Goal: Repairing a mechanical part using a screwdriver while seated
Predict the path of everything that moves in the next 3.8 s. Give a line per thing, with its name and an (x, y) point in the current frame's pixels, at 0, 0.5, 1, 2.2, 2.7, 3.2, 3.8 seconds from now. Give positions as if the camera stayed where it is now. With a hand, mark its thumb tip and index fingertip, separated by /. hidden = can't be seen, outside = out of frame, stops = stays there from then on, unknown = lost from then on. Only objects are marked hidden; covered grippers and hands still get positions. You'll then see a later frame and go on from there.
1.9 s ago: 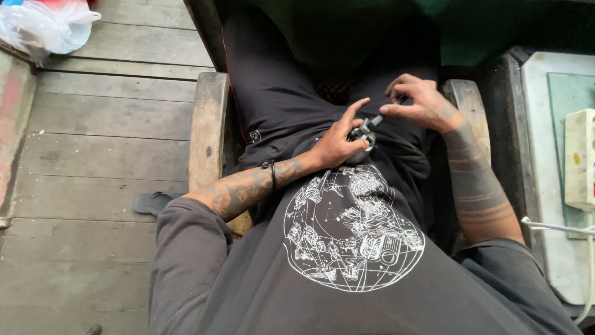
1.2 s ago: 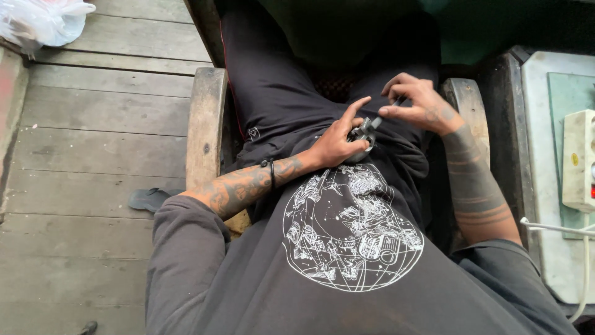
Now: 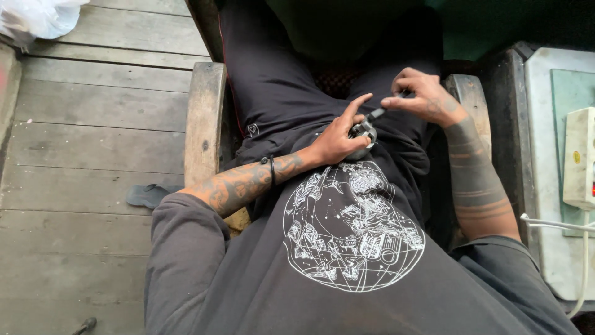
right hand: (385, 103)/(399, 100) (383, 112)/(397, 107) (387, 104)/(401, 101) (380, 114)/(393, 110) (383, 105)/(396, 102) (383, 110)/(397, 106) (387, 104)/(398, 103)

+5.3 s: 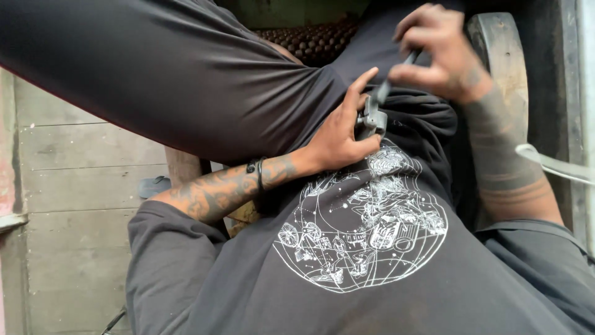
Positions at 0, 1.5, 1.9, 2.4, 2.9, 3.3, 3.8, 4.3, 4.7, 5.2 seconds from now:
slim grey hand tool: (401, 71) (395, 69) (396, 69) (397, 64) (393, 83) (399, 66) (394, 87) (400, 64) (395, 80) (401, 65)
left hand: (375, 139)/(377, 69) (368, 130)/(368, 65) (368, 132)/(369, 66) (369, 128)/(367, 65) (370, 131)/(371, 65) (369, 128)/(367, 65) (371, 133)/(369, 66) (369, 129)/(367, 65) (370, 130)/(370, 66) (369, 125)/(372, 69)
right hand: (387, 75)/(407, 61) (379, 82)/(410, 64) (381, 80)/(414, 60) (383, 71)/(412, 59) (379, 96)/(405, 79) (383, 77)/(411, 63) (380, 103)/(401, 83) (386, 72)/(417, 59) (381, 97)/(402, 74) (388, 72)/(415, 57)

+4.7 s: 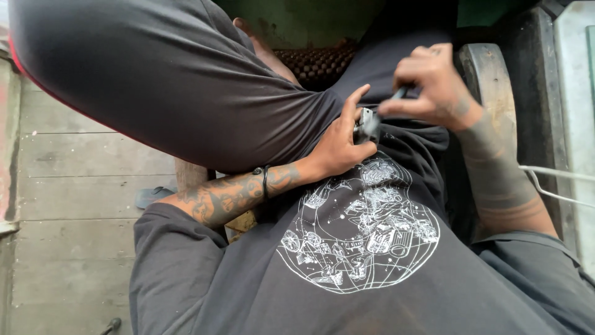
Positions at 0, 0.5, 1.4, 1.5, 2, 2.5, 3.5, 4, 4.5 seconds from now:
slim grey hand tool: (393, 100) (398, 86) (396, 89) (396, 89) (393, 98) (396, 99) (392, 107) (403, 84) (394, 103)
left hand: (370, 145)/(370, 86) (369, 140)/(371, 89) (373, 143)/(376, 124) (372, 144)/(370, 130) (373, 146)/(372, 128) (373, 147)/(366, 132) (372, 146)/(367, 131) (375, 144)/(377, 120) (375, 145)/(376, 124)
right hand: (380, 115)/(400, 94) (386, 93)/(411, 79) (383, 97)/(407, 84) (382, 102)/(412, 85) (379, 113)/(398, 95) (380, 116)/(404, 95) (380, 124)/(399, 104) (390, 89)/(421, 75) (376, 116)/(401, 99)

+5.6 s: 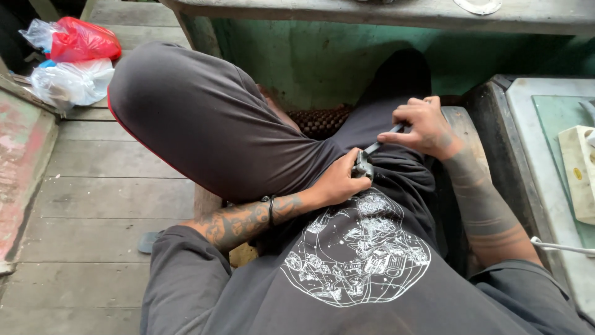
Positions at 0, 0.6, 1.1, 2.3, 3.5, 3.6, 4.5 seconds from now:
slim grey hand tool: (390, 134) (390, 135) (383, 149) stops
right hand: (379, 137)/(400, 129) (379, 138)/(401, 127) (368, 160)/(387, 146) stops

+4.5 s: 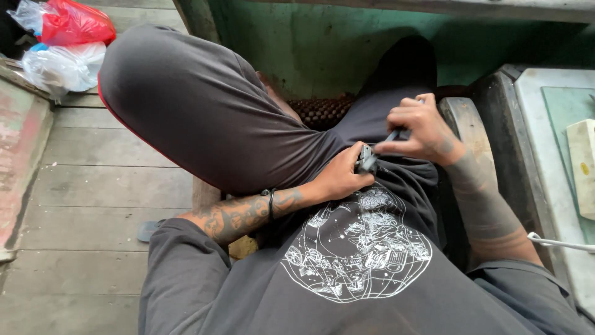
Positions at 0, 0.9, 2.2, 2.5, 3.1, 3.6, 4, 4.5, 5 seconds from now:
right hand: (373, 151)/(395, 135) (374, 151)/(396, 136) (374, 152)/(394, 138) (379, 143)/(400, 132) (380, 136)/(406, 124) (376, 144)/(397, 131) (381, 134)/(402, 125) (374, 145)/(397, 133) (381, 136)/(404, 123)

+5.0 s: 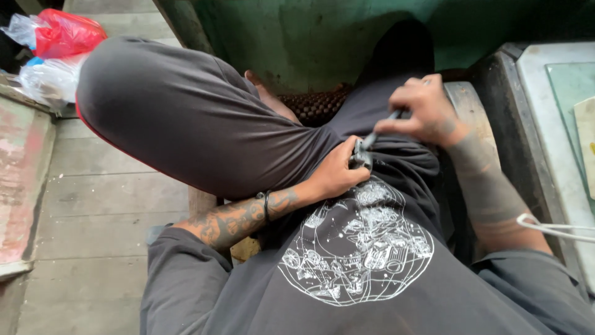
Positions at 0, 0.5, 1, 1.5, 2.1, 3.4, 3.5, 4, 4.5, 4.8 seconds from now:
slim grey hand tool: (388, 121) (385, 131) (387, 122) (381, 135) (388, 123) (385, 122) (384, 126) (380, 134) (387, 122) (388, 120)
left hand: (365, 172)/(367, 151) (364, 174)/(360, 160) (364, 174)/(367, 156) (363, 177)/(360, 162) stops
right hand: (374, 129)/(398, 114) (370, 145)/(391, 129) (375, 130)/(395, 116) (367, 150)/(388, 132) (373, 134)/(398, 118) (374, 131)/(394, 118) (370, 139)/(391, 122) (368, 149)/(385, 133) (374, 132)/(396, 119) (377, 126)/(398, 116)

